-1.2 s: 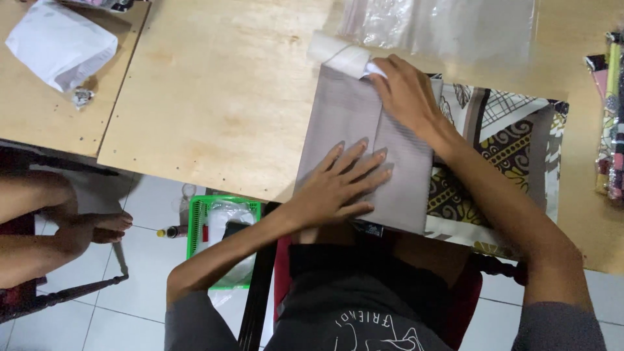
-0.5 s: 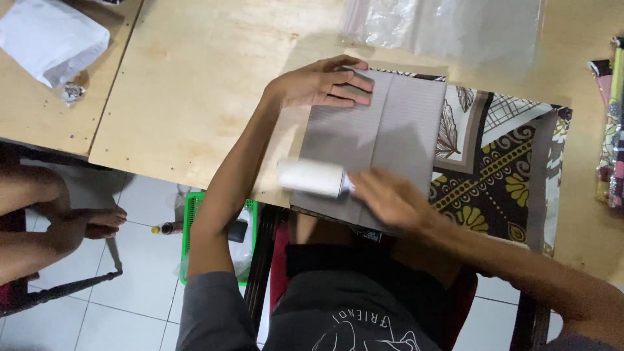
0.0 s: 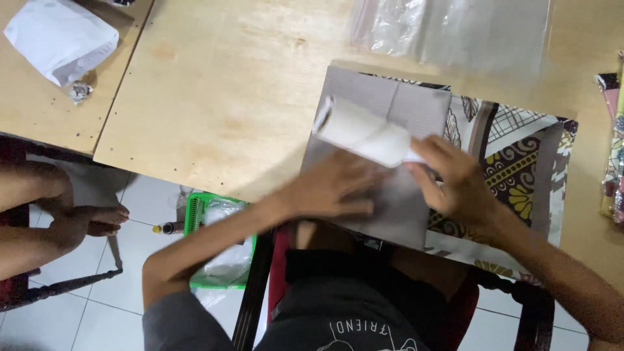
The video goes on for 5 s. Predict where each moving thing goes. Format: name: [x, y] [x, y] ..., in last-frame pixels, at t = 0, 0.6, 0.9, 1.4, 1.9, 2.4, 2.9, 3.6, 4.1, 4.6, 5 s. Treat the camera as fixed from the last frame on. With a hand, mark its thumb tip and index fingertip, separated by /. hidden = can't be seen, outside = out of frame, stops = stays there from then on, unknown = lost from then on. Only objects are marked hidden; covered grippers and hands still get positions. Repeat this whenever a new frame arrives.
white lint roller: [374, 137] [365, 47] [360, 124] [453, 52] [461, 62] [472, 50] [445, 127] [516, 173] [573, 235] [488, 229] outside
left hand: [379, 207]/[384, 183] [378, 235]/[400, 196] [380, 236]/[404, 198] [408, 139]/[418, 109] [453, 94]/[460, 78] [451, 100]/[461, 87] [450, 251]/[487, 229] [443, 199]/[471, 157] [464, 193]/[485, 151] [468, 188]/[491, 147] [459, 166]/[482, 122]
right hand: [403, 169]/[400, 153] [393, 72]/[395, 58] [396, 134]/[393, 121] [459, 91]/[472, 82] [465, 95]/[471, 93] [474, 88]/[479, 89] [476, 140]/[479, 129] [508, 229]/[489, 230] [544, 279]/[532, 268] [483, 276]/[471, 265] [620, 295]/[597, 280]

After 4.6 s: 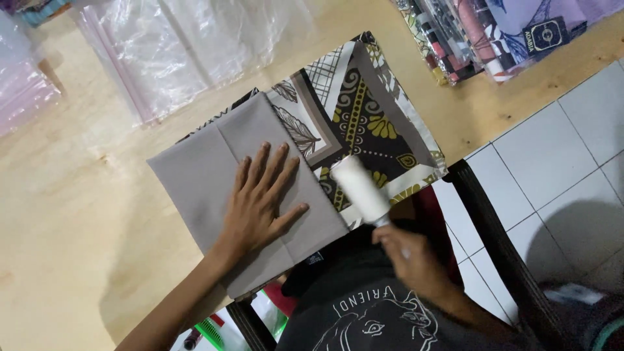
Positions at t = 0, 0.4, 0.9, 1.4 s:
white lint roller: [365, 196] [479, 134] [328, 101] [283, 101]
left hand: [312, 206]/[299, 157] [289, 199]/[274, 147] [260, 178]/[233, 123] [256, 176]/[228, 118]
right hand: [388, 239]/[375, 236] [462, 196]/[446, 191] [344, 146]/[339, 145] [313, 140]/[301, 135]

